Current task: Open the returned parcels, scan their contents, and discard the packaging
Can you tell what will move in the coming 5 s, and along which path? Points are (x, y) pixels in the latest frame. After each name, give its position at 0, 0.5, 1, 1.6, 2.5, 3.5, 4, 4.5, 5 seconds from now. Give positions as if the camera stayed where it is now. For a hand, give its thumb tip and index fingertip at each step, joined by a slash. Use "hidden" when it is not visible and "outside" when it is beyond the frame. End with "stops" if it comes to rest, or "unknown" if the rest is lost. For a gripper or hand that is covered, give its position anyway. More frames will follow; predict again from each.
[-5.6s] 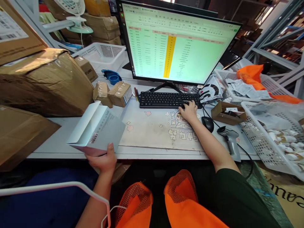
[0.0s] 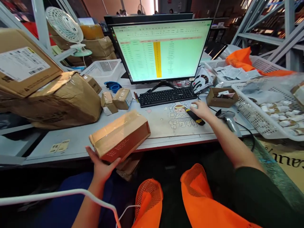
small taped brown cardboard box: (121, 136) (120, 133) (122, 133) (121, 131) (108, 126) (130, 124) (157, 126) stops
black and yellow utility knife: (195, 117) (195, 117) (188, 120) (156, 141) (162, 139) (184, 123) (163, 130) (179, 118) (155, 130)
left hand: (120, 157)/(84, 147) (98, 140)/(96, 135) (133, 143)/(127, 132) (135, 144)/(130, 131) (74, 127)/(89, 121) (126, 135)/(127, 119) (150, 139)/(145, 128) (151, 137)/(145, 128) (151, 138)/(146, 132)
right hand: (192, 107)/(193, 104) (178, 99)/(183, 97) (189, 125)/(187, 118) (161, 145)/(156, 138) (167, 142)/(163, 135) (184, 127)/(184, 120) (168, 134)/(166, 126) (177, 122)/(178, 116) (160, 133)/(161, 125)

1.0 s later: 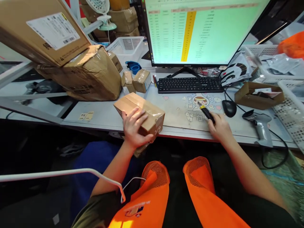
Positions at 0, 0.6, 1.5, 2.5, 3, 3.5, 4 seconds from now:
small taped brown cardboard box: (140, 114) (139, 111) (126, 104) (148, 107) (174, 114) stops
black and yellow utility knife: (208, 115) (171, 128) (178, 128) (205, 117) (182, 120) (204, 110) (174, 118)
left hand: (149, 125)/(144, 114) (151, 127)/(148, 113) (98, 99)/(110, 97) (143, 117)/(145, 101) (165, 125)/(161, 114) (166, 124)/(162, 114) (166, 125)/(162, 118)
right hand: (208, 120)/(207, 112) (176, 134)/(171, 125) (182, 132)/(179, 124) (204, 121)/(205, 114) (187, 124)/(186, 115) (202, 113)/(202, 107) (179, 121)/(180, 114)

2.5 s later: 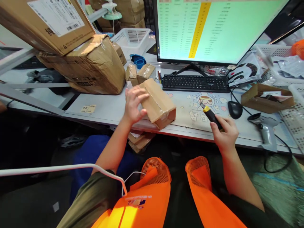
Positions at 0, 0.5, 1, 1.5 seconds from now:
small taped brown cardboard box: (154, 103) (179, 113) stops
black and yellow utility knife: (212, 117) (190, 119) (216, 110) (183, 116)
left hand: (149, 113)/(151, 97) (170, 123)/(167, 111) (172, 122)/(168, 111) (171, 123)/(168, 116)
right hand: (210, 121)/(212, 114) (195, 124)/(193, 114) (212, 114)/(211, 107) (187, 120)/(188, 113)

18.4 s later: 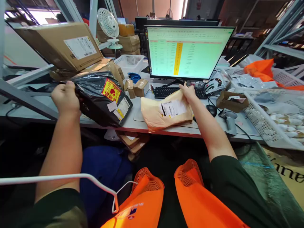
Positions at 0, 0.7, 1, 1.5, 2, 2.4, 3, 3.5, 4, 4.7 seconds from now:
grey barcode scanner: (229, 120) (227, 118) (221, 114) (227, 119) (234, 123) stops
black plastic parcel with red and yellow sticker: (101, 98) (94, 96) stops
tan padded envelope: (167, 111) (167, 112) (168, 107) (160, 112) (160, 113) (160, 113) (160, 112) (163, 109) (167, 100) (168, 96)
left hand: (69, 84)/(72, 90) (150, 111)/(149, 113) (154, 107)/(151, 106) (144, 111)/(143, 113) (141, 114)/(140, 118) (140, 114)/(140, 118) (140, 115)/(138, 117) (148, 99)/(146, 99) (141, 86)/(138, 92) (159, 82)/(154, 88)
right hand: (180, 85)/(186, 86) (221, 122)/(228, 123) (213, 123)/(212, 119) (221, 119)/(224, 120) (195, 100)/(195, 98) (189, 94)/(191, 93) unknown

